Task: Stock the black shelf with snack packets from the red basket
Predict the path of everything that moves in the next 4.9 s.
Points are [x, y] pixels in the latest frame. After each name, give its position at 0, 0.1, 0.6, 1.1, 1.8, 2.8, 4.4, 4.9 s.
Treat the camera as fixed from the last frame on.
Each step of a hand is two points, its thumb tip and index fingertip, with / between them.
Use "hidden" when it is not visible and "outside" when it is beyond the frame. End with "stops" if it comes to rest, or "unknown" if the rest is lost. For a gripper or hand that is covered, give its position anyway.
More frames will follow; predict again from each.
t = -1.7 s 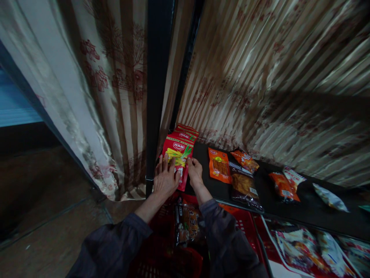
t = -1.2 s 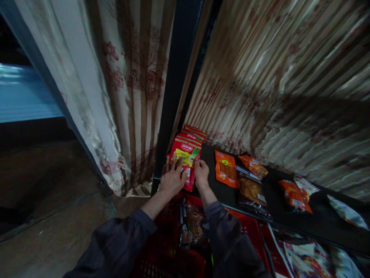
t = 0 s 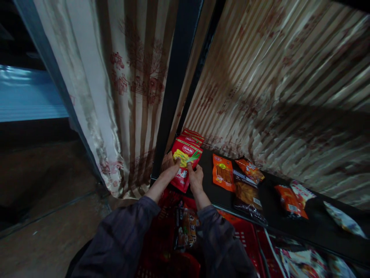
dark brown potato slice packet: [187, 228] [187, 228] [187, 228] [187, 228] [187, 228] [187, 228] [187, 228] [195, 224]
right hand: [189, 163]/[189, 165] [189, 163]/[189, 166] [189, 163]/[189, 165] [193, 161]/[191, 164] [193, 162]/[191, 163] [188, 158]/[191, 150] outside outside

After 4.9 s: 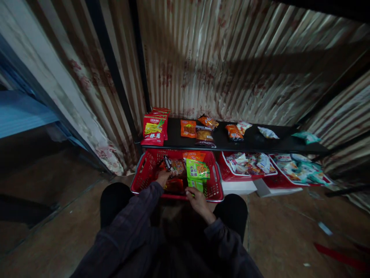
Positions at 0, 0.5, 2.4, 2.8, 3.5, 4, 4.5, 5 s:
dark brown potato slice packet: [175, 166] [170, 172] [176, 152] [176, 154] [175, 156] [177, 152] [180, 146] [185, 135]
dark brown potato slice packet: [205, 136] [205, 136] [205, 136] [212, 135] [227, 134] stops
flat orange snack stick packet: [188, 128] [188, 128] [188, 125] [195, 125] [209, 125] [211, 129] stops
orange and dark snack packet: [209, 122] [209, 122] [209, 122] [211, 122] [216, 121] stops
left hand: [173, 168]/[172, 168] [168, 174]/[166, 174] [173, 147]/[169, 147] [173, 147]/[169, 147] [172, 148]/[167, 148] [174, 147]/[171, 145] [177, 142]/[174, 140] [181, 124]/[180, 127]
right hand: [187, 192]/[183, 191] [181, 187]/[178, 186] [179, 133]/[180, 129] unknown

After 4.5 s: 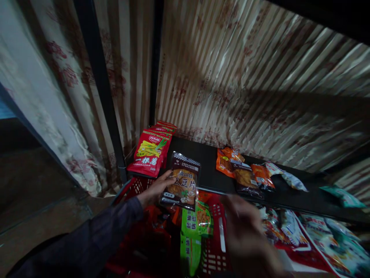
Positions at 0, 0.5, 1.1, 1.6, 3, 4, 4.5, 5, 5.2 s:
dark brown potato slice packet: [182, 181] [190, 166] [193, 163] [197, 169] [193, 179] [187, 189] [187, 179] [187, 188] [191, 203]
left hand: [178, 178]/[174, 170] [187, 152]/[185, 153] [192, 143]/[188, 148] [190, 166]/[188, 166] [187, 194]/[186, 181] [182, 177]/[176, 179] [187, 194]/[185, 174] [187, 185]/[189, 185] [189, 200]/[190, 196]

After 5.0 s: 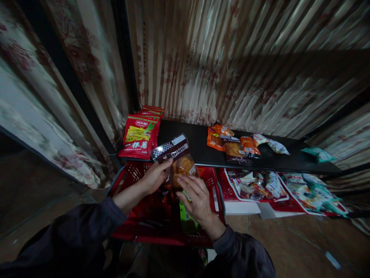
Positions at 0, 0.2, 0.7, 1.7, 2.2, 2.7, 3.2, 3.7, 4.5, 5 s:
dark brown potato slice packet: [176, 162] [182, 175] [186, 183] [184, 168] [183, 159] [181, 158] [180, 158] [183, 157] [178, 162] [178, 167]
left hand: [175, 160]/[178, 160] [179, 172]/[180, 170] [179, 165]/[179, 169] [178, 168]/[177, 165] [177, 171]/[176, 165] [179, 175]/[179, 159] [178, 174]/[177, 158] [182, 169]/[183, 156] [169, 156]/[166, 160] [170, 157]/[167, 162]
right hand: [180, 190]/[178, 178] [202, 169]/[202, 161] [203, 169]/[203, 169] [198, 172]/[199, 170] [201, 171]/[199, 170] [195, 174]/[199, 170] [194, 176]/[198, 164] [192, 181]/[187, 170] [190, 183]/[195, 181] [194, 176]/[193, 176]

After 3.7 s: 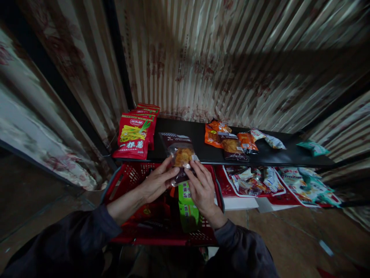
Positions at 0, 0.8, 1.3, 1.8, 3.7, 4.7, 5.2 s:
dark brown potato slice packet: [180, 156] [176, 161] [175, 166] [179, 165] [171, 121] stops
left hand: [180, 168]/[180, 155] [166, 155]/[163, 159] [167, 156]/[164, 161] [171, 167]/[168, 166] [169, 128]/[167, 124] [172, 129]/[173, 125] [160, 216]/[167, 203]
right hand: [190, 180]/[185, 169] [189, 182]/[193, 180] [192, 174]/[191, 174] [195, 174]/[193, 172] [180, 127]/[179, 129] [180, 128]/[184, 125] [193, 206]/[191, 199]

